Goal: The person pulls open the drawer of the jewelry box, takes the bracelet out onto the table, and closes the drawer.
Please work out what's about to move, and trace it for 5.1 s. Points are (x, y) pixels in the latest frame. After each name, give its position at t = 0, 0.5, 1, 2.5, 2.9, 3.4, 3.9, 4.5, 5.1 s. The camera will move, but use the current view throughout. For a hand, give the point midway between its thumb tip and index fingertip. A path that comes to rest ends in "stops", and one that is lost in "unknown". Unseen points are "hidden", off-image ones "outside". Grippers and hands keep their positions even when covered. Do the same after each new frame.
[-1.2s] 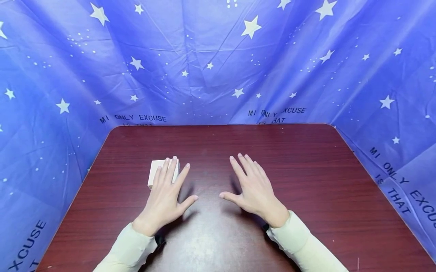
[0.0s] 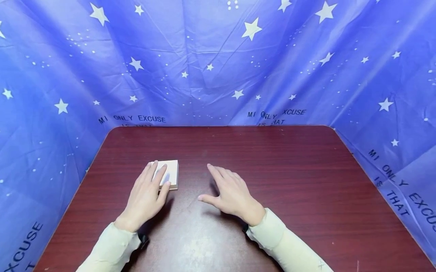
white jewelry box with sliding drawer: (164, 175) (164, 175) (164, 175) (166, 174) (166, 174) (166, 174) (168, 175) (173, 175) (180, 175)
left hand: (172, 175) (164, 170) stops
right hand: (209, 181) (196, 184) (185, 186) (179, 186) (180, 185) (181, 185) (183, 185) (190, 183) (199, 180)

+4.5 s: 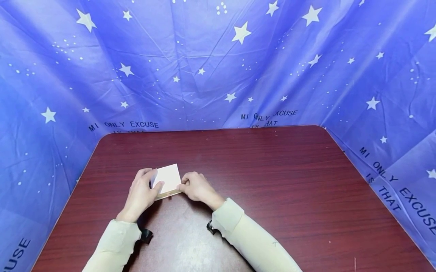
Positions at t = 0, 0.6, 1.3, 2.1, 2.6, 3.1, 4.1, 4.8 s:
white jewelry box with sliding drawer: (166, 181) (174, 180) (181, 181) (186, 182) (189, 183) (191, 184) (194, 183) (195, 184)
left hand: (164, 177) (171, 178) (176, 179) (179, 184) (184, 187) (186, 188) (189, 187) (189, 188)
right hand: (185, 188) (193, 185) (201, 182) (208, 177) (210, 175) (211, 174) (214, 174) (215, 175)

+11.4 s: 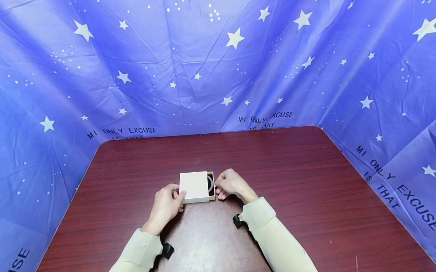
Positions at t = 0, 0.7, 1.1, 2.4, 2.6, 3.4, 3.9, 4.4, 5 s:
right hand: (221, 187) (222, 187) (223, 187) (226, 187) (226, 187) (228, 187) stops

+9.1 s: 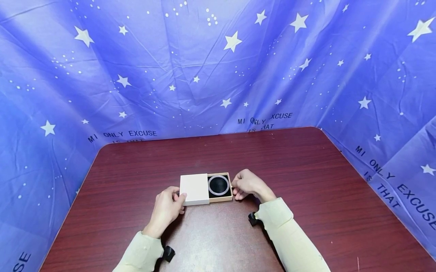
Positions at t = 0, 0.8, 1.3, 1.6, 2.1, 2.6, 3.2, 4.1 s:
right hand: (239, 188) (239, 189) (238, 185) (237, 181) (237, 175) (234, 172) (226, 176) (221, 181)

